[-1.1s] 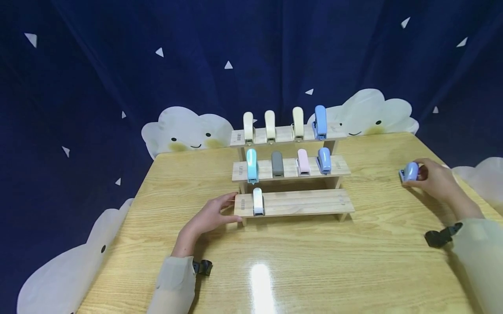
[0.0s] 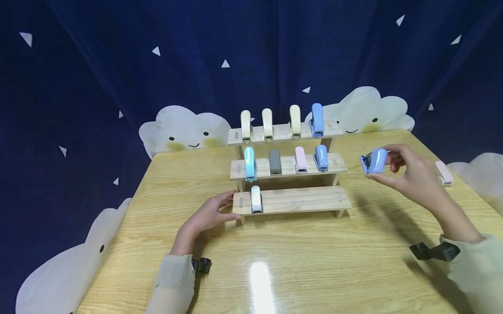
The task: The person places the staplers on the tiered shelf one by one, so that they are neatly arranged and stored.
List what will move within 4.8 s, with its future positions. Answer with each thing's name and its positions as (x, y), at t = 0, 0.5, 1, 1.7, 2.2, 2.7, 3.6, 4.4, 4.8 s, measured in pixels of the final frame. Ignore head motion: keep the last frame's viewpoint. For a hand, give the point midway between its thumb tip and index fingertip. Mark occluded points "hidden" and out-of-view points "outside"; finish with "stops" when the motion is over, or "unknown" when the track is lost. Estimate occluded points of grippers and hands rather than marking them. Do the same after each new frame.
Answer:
small periwinkle blue stapler: (375, 161) (320, 185) (295, 196) (287, 196) stops
right hand: (378, 165) (324, 185) (296, 196) (287, 196) (291, 192) (333, 171) (426, 157) (447, 172) (442, 174)

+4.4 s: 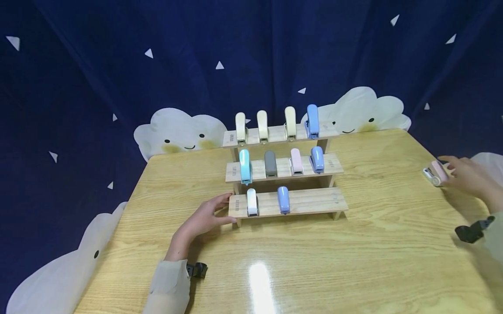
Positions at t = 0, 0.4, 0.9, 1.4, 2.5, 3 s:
pink and white stapler: (436, 174) (436, 173) (430, 175) (410, 171) (334, 188) hidden
right hand: (444, 172) (439, 174) (433, 176) (414, 172) (339, 189) unknown

